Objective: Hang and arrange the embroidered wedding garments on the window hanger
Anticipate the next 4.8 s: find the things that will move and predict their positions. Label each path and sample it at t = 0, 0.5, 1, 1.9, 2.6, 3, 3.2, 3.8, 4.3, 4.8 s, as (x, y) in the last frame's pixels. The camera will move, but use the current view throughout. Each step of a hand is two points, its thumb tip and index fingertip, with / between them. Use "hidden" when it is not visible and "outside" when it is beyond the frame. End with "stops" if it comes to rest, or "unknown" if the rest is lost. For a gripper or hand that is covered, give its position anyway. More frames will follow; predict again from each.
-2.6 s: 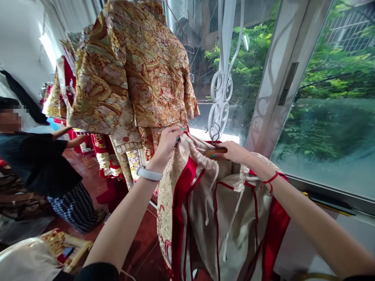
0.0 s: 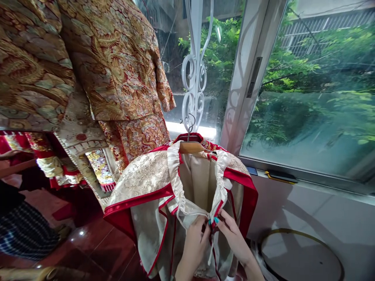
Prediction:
left hand: (209, 223)/(212, 227) (205, 221)/(207, 224) (203, 222)/(201, 214) (202, 216)/(200, 212) (201, 219)/(190, 213) (198, 197)/(187, 203) (199, 194)/(187, 196) (197, 200)/(198, 196) (190, 194)/(194, 195) (188, 195)/(185, 189)
right hand: (217, 219)/(214, 207) (215, 220)/(210, 209) (212, 221)/(205, 216) (208, 229)/(204, 233) (202, 226)/(197, 219) (199, 219)/(195, 214) (198, 218)/(194, 213) (198, 227)/(194, 228) (199, 224)/(195, 225) (207, 217)/(206, 217)

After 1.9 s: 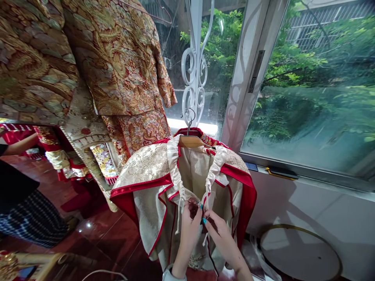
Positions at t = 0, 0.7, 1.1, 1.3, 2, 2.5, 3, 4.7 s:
left hand: (201, 206)/(198, 203) (199, 209)/(188, 203) (196, 188)/(186, 193) (197, 185)/(186, 187) (195, 191)/(196, 188) (189, 185)/(193, 186) (187, 187)/(184, 181) (155, 225)/(153, 222)
right hand: (205, 219)/(202, 222) (200, 216)/(196, 210) (197, 209)/(194, 205) (197, 208)/(193, 205) (197, 217)/(193, 218) (198, 214)/(194, 215) (205, 208)/(204, 208) (230, 164)/(231, 160)

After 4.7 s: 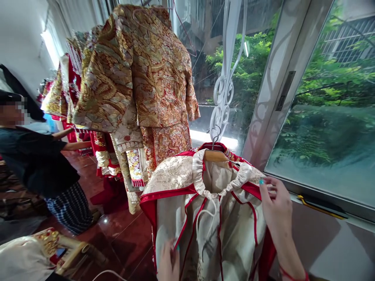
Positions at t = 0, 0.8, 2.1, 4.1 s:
cream embroidered skirt with red trim: (211, 222) (211, 208) (212, 228) (212, 232)
left hand: (176, 234)/(173, 229) (155, 164)/(152, 171) (184, 159)/(182, 165) unknown
right hand: (258, 183)/(258, 180) (249, 149)/(242, 152) (183, 165)/(182, 166) (198, 182)/(205, 191)

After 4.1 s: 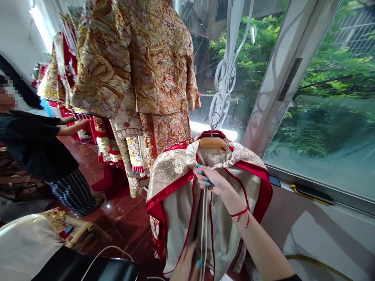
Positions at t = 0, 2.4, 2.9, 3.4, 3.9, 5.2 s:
cream embroidered skirt with red trim: (206, 209) hidden (205, 208) (217, 225) (210, 215) (217, 220)
right hand: (195, 166)/(201, 174) (247, 220)/(262, 209) (211, 235)/(192, 218) (236, 247)/(220, 244) (224, 238)/(209, 235) (248, 233)/(238, 224)

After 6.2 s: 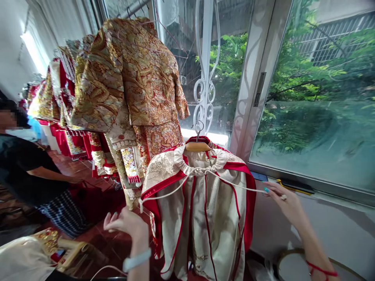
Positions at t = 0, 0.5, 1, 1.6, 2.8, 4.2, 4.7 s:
cream embroidered skirt with red trim: (200, 212) (200, 215) (202, 209) (199, 210) (201, 209) (200, 203) (200, 206)
left hand: (131, 203)/(121, 201) (210, 179)/(218, 169) (202, 169)/(204, 170) (205, 172)/(206, 172) (192, 173)/(185, 180) (200, 163)/(206, 160) (190, 169)/(195, 171)
right hand: (267, 189)/(264, 185) (210, 180)/(210, 180) (234, 170)/(234, 178) (209, 176)/(213, 184) (221, 169)/(219, 174) (201, 162)/(199, 166) (229, 160)/(222, 163)

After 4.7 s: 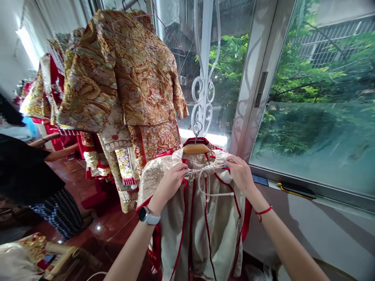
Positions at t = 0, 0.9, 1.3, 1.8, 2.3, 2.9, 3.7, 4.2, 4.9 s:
cream embroidered skirt with red trim: (196, 215) (198, 220) (196, 215) (195, 208) (197, 199) (195, 198) (198, 209) (197, 211) (193, 204)
left hand: (186, 173)/(192, 176) (184, 180)/(183, 186) (182, 180)/(181, 184) (149, 167)/(148, 159) (149, 166)/(150, 163) (152, 163)/(152, 161) (164, 157)/(164, 158) (155, 169)/(156, 161) (155, 163)/(152, 157)
right hand: (228, 164)/(221, 167) (226, 173)/(229, 178) (229, 171)/(232, 176) (241, 173)/(239, 159) (243, 161)/(237, 159) (244, 170)/(240, 154) (242, 160)/(241, 154) (248, 182)/(247, 174) (240, 176)/(248, 161)

